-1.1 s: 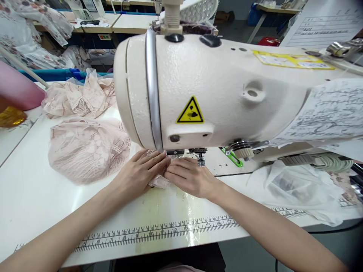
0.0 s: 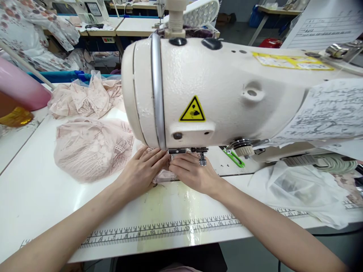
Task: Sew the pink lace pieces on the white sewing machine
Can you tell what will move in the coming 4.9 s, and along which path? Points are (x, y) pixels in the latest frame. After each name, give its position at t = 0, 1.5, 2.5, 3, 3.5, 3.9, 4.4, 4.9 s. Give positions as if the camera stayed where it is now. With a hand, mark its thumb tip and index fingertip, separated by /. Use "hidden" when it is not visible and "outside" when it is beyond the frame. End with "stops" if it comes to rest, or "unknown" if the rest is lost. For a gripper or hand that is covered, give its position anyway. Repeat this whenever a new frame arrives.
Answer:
pink lace piece: (163, 175) (162, 173) (163, 171) (167, 169) (167, 167) (165, 166) (162, 164) (159, 158)
left hand: (154, 172)/(169, 156) (150, 168)/(166, 159) (154, 170)/(167, 155) (159, 169)/(165, 154) (161, 168)/(167, 154) (158, 167)/(166, 164) (156, 163)/(161, 162) (159, 173)/(163, 171)
right hand: (179, 164)/(172, 170) (173, 166)/(167, 167) (176, 165)/(171, 168) (180, 162)/(174, 161) (182, 163)/(174, 156) (186, 161)/(175, 159) (177, 162)/(171, 166) (173, 169)/(169, 170)

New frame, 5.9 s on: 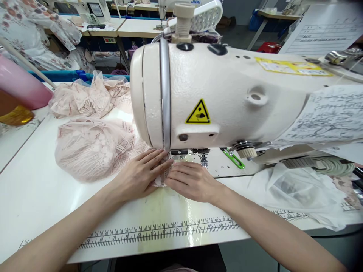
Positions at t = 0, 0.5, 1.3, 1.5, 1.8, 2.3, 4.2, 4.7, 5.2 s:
pink lace piece: (160, 166) (160, 168) (162, 163) (162, 163) (162, 163) (159, 155) (144, 147) (141, 146) (139, 146)
left hand: (163, 180)/(172, 161) (165, 180)/(172, 159) (164, 175)/(173, 160) (165, 175)/(174, 159) (165, 174)/(174, 157) (162, 169)/(166, 165) (159, 165)/(171, 157) (161, 165)/(169, 154) (163, 163)/(167, 155)
right hand: (171, 177)/(170, 182) (171, 178)/(169, 181) (182, 165)/(178, 173) (181, 164)/(180, 170) (185, 161)/(179, 167) (177, 167)/(173, 171) unknown

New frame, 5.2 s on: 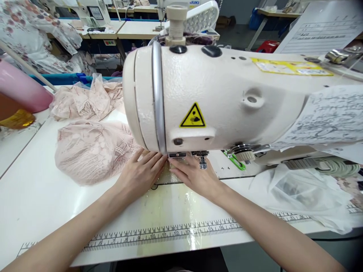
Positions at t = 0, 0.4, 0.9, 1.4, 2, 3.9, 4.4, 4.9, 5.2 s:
pink lace piece: (137, 148) (138, 148) (139, 145) (146, 145) (141, 136) hidden hidden hidden hidden
pink lace piece: (93, 152) (93, 152) (93, 152) (93, 152) (101, 149) (162, 192) (162, 190) (161, 189) (159, 188)
left hand: (161, 165)/(166, 157) (162, 165)/(166, 155) (162, 164)/(166, 153) (147, 160)/(147, 154) (83, 160)/(88, 162) (169, 184)/(174, 160) (167, 181)/(172, 159) stops
right hand: (173, 169)/(170, 158) (173, 167)/(171, 154) (176, 165)/(173, 156) (180, 160)/(180, 160) (180, 158)/(181, 160) (187, 160)/(175, 156) (185, 164)/(174, 153) unknown

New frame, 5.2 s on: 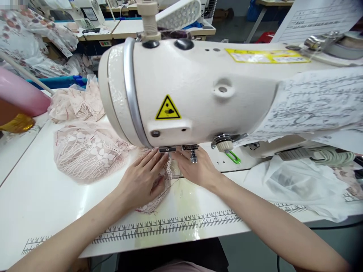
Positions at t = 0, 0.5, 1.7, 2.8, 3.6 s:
pink lace piece: (157, 184) (150, 173) (149, 164) (151, 162) (151, 159)
left hand: (163, 176)/(167, 154) (152, 220)/(157, 214) (159, 180)/(161, 183) (158, 176)/(167, 169) (155, 173)/(165, 166)
right hand: (182, 156)/(173, 157) (182, 168)/(174, 175) (171, 177)/(171, 179) (174, 170)/(170, 172) (177, 163)/(173, 165)

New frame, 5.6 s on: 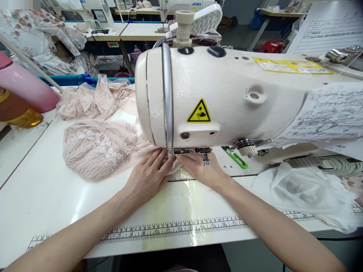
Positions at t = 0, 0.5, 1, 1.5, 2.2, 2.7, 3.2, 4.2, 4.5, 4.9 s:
pink lace piece: (159, 159) (156, 157) (155, 155) (154, 154) (150, 151) (149, 149) (149, 148) (146, 147) (146, 146) (146, 144)
left hand: (168, 170)/(174, 156) (167, 173)/(174, 167) (164, 169)/(171, 161) (166, 170)/(172, 159) (169, 169)/(175, 158) (169, 169)/(175, 157) (164, 168)/(171, 165) (163, 168)/(174, 158) (165, 168)/(174, 157) (167, 169)/(173, 156)
right hand: (182, 161)/(176, 155) (186, 162)/(177, 160) (178, 166)/(175, 172) (182, 165)/(178, 170) (185, 160)/(180, 161) (185, 160)/(179, 155) (183, 160)/(177, 159) (176, 166)/(170, 170) (178, 164)/(171, 168) (182, 161)/(177, 165)

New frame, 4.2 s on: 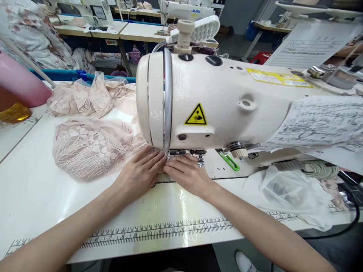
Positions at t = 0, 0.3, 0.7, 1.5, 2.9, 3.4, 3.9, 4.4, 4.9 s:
pink lace piece: (142, 147) (141, 146) (142, 144) (142, 141) (141, 141) (140, 139) (149, 148) stops
pink lace piece: (91, 148) (91, 148) (91, 148) (91, 148) (91, 148) (91, 148) (91, 148) (95, 149) (162, 204)
left hand: (158, 169)/(170, 159) (160, 169)/(169, 158) (162, 169)/(168, 157) (164, 169)/(169, 156) (163, 168)/(166, 157) (162, 168)/(166, 155) (139, 154)/(138, 148) (68, 149)/(74, 159) (168, 206)/(173, 207)
right hand: (171, 167)/(164, 171) (173, 165)/(166, 169) (177, 162)/(172, 166) (177, 161)/(171, 152) (172, 167)/(168, 155) (170, 167)/(169, 153) (176, 162)/(174, 150) (177, 165)/(171, 152) (181, 158)/(176, 151)

